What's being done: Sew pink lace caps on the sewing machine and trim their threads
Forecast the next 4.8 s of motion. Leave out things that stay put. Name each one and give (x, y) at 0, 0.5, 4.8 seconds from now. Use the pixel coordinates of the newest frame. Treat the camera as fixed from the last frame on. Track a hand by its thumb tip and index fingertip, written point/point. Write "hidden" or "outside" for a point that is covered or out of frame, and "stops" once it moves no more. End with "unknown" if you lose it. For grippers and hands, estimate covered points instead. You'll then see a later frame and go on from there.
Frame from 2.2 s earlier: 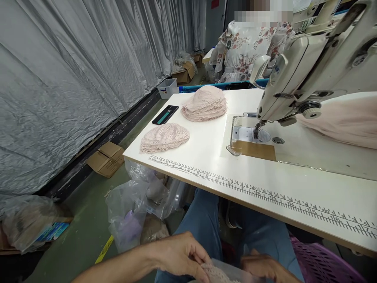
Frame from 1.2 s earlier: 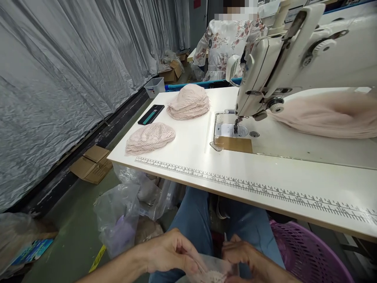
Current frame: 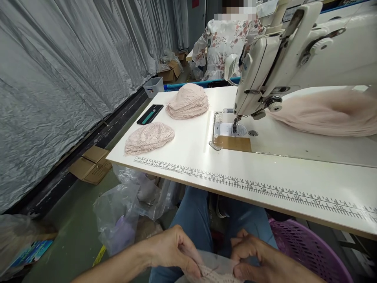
left hand: (205, 282)/(205, 270) (204, 276)/(203, 268) (218, 274)/(219, 277)
right hand: (227, 265)/(232, 280) outside unknown

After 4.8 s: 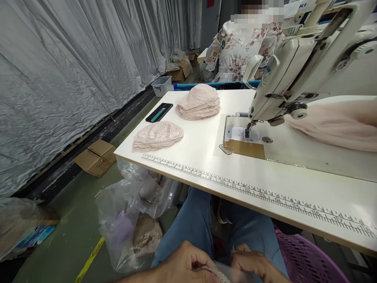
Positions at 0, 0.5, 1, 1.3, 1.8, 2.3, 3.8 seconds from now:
pink lace cap with sheer lining: (227, 274) (220, 270) (218, 274) (221, 279) (218, 276) (222, 280) (224, 276)
left hand: outside (221, 282)/(217, 279) outside/(212, 275) outside/(219, 282) (215, 278)/(214, 277) outside outside/(208, 279)

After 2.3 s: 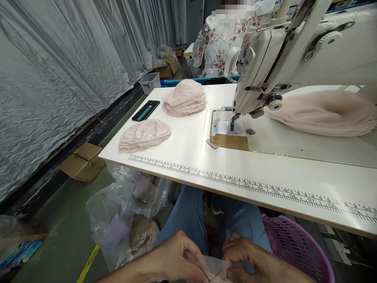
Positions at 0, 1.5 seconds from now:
left hand: outside/(210, 276) (205, 279)/(201, 271)
right hand: (228, 268)/(226, 273) outside

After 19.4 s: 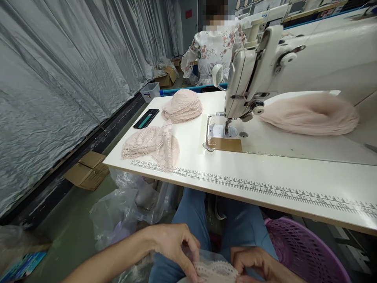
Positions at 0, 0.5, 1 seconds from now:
left hand: outside/(194, 277) outside/(216, 275) outside/(202, 266)

